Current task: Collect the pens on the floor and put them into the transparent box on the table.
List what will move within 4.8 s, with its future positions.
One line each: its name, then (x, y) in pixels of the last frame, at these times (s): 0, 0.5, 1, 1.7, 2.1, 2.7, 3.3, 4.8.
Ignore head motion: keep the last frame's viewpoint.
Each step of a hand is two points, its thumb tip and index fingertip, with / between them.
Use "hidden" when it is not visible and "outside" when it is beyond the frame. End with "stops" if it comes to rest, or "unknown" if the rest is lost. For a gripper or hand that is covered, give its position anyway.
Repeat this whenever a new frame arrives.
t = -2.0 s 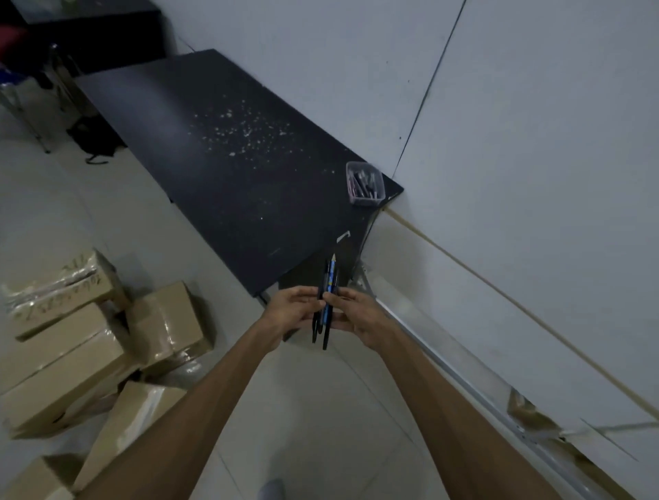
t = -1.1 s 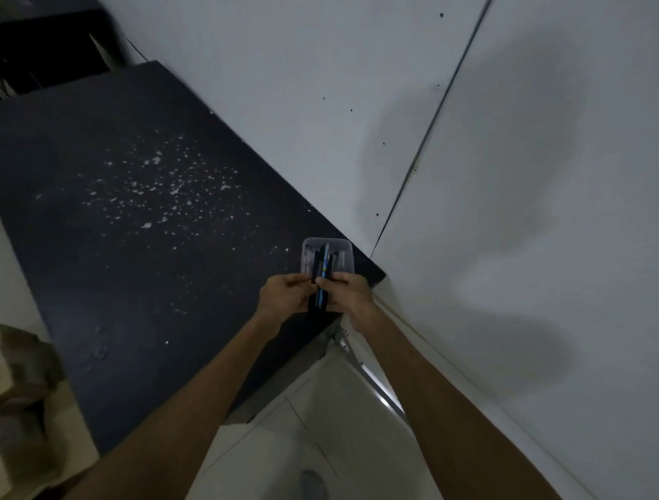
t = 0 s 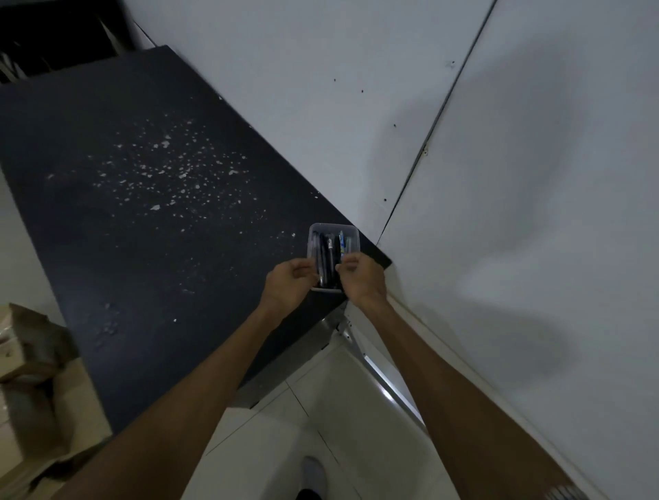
left hand: (316, 278)/(314, 264) (211, 458)/(190, 388) outside outside outside outside outside outside
right hand: (338, 265)/(342, 259) (249, 422)/(289, 373) outside outside outside outside outside outside

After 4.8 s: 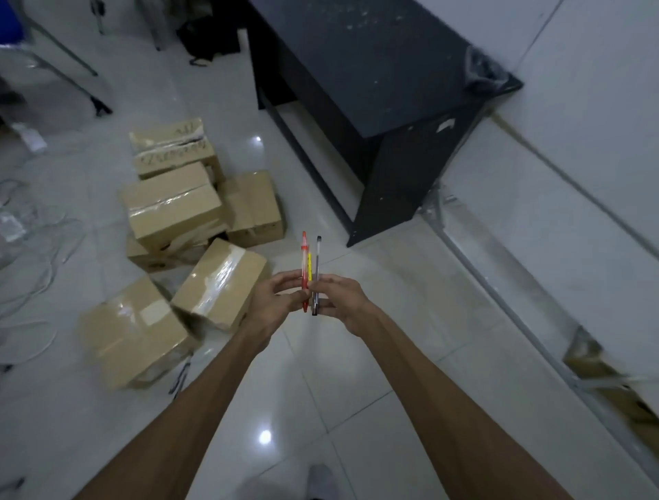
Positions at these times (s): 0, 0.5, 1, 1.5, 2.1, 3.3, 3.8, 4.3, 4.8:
bunch of red, yellow and black pens: (310, 274) (411, 186) (444, 109) (473, 86) (466, 69) stops
left hand: (310, 292)/(306, 274) (421, 178)/(421, 163) (455, 86)/(450, 77) (488, 62)/(486, 58) (487, 53)/(483, 50) (378, 155)/(355, 150) (255, 270)/(237, 264) (197, 369)/(184, 365) (177, 386)/(167, 382)
right hand: (309, 285)/(309, 282) (422, 171)/(417, 176) (454, 81)/(448, 92) (487, 57)/(486, 66) (481, 52)/(481, 58) (391, 158)/(410, 145) (280, 263)/(295, 240) (219, 352)/(224, 331) (193, 376)/(187, 366)

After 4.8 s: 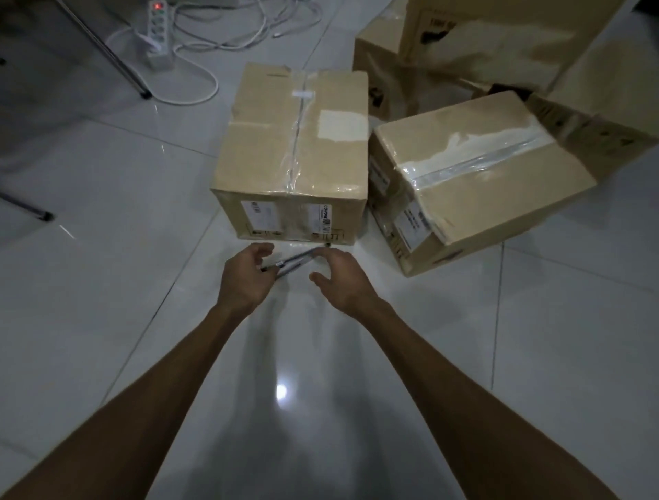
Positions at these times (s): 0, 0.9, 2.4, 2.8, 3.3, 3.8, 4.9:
pair of clear pens with black caps: (292, 262) (328, 261) hidden hidden hidden hidden hidden
left hand: (279, 267)/(271, 250) (310, 278)/(317, 267) unknown
right hand: (311, 274)/(313, 252) (366, 284)/(366, 279) unknown

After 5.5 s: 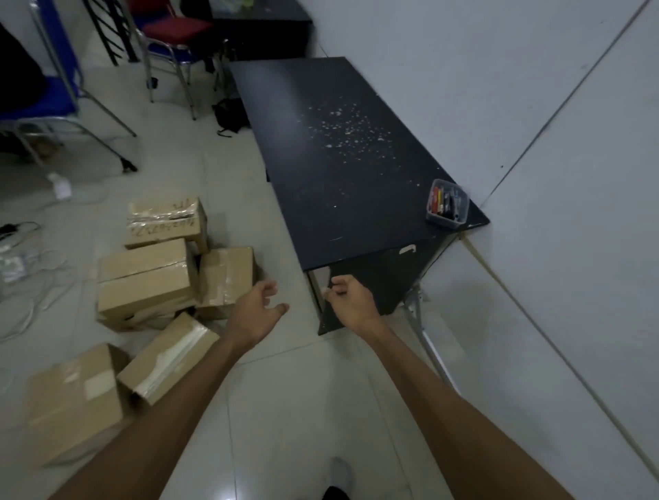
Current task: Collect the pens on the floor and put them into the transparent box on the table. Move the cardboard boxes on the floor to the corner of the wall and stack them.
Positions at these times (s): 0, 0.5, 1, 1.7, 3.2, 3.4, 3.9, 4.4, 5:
cardboard box with torn pale strip: (170, 357) (170, 357) (170, 357) (177, 364) (186, 406) (168, 429) outside outside hidden
left hand: (287, 306)/(274, 285) (206, 359)/(193, 342) (133, 393)/(122, 382) (145, 390)/(127, 377) (134, 441)/(131, 444) (109, 478)/(107, 480) outside outside unknown
right hand: (324, 289)/(332, 282) (235, 335)/(244, 325) (172, 356)/(183, 349) (192, 342)/(204, 333) (195, 374)/(206, 369) (174, 393)/(186, 386) outside outside unknown

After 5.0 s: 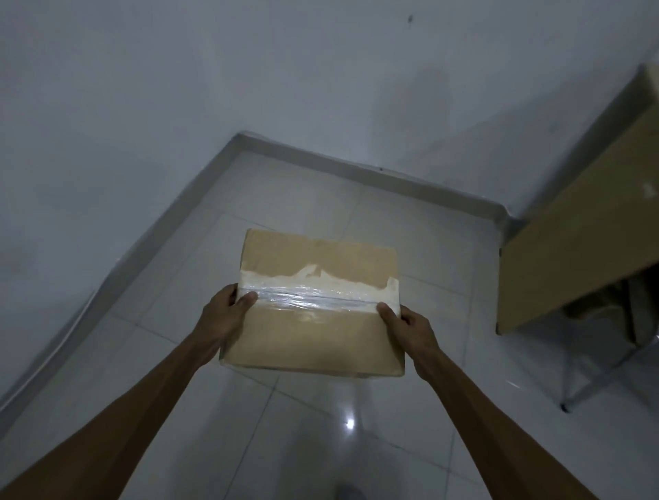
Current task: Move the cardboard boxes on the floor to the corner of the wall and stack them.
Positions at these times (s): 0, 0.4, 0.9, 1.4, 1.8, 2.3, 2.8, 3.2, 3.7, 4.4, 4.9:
cardboard box with torn pale strip: (316, 302) (282, 229) (252, 179) (259, 181) (266, 198) (268, 205) (268, 203) (266, 186) (266, 182) stops
left hand: (255, 290)/(251, 289) (213, 189)/(213, 194) (186, 119)/(189, 126) (209, 129)/(211, 133) (224, 153)/(226, 154) (225, 161)/(226, 162) (221, 169)/(219, 181) (222, 162)/(222, 169) (222, 159)/(223, 164) (226, 99)/(221, 102) (259, 129)/(263, 122)
right hand: (383, 302)/(385, 304) (313, 194)/(323, 203) (261, 131)/(273, 136) (261, 137)/(271, 142) (267, 164)/(276, 168) (263, 170)/(276, 175) (246, 183)/(271, 169) (248, 170)/(268, 158) (248, 167)/(270, 159) (243, 106)/(271, 108) (272, 135)/(308, 146)

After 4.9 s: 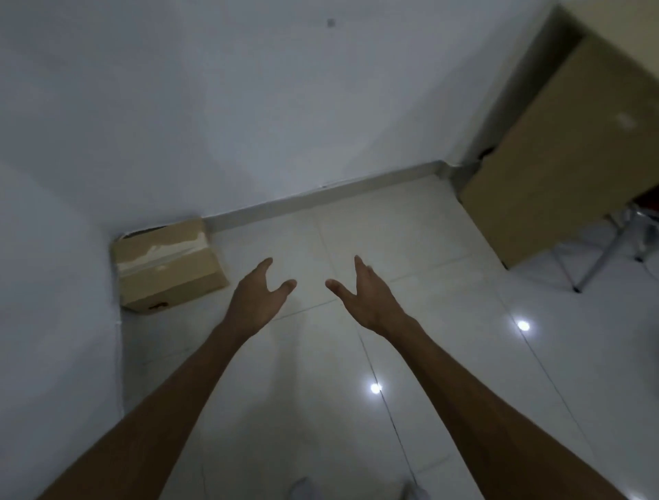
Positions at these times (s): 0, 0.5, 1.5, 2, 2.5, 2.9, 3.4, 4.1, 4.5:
cardboard box with square pale patch: hidden outside outside outside outside outside outside (642, 382) (567, 386)
left hand: (295, 278)/(269, 256) (556, 367)/(519, 325) outside outside outside outside outside outside (616, 418)/(589, 407)
right hand: (328, 279)/(360, 255) (606, 391)/(627, 373) outside outside outside outside outside outside outside/(638, 356)

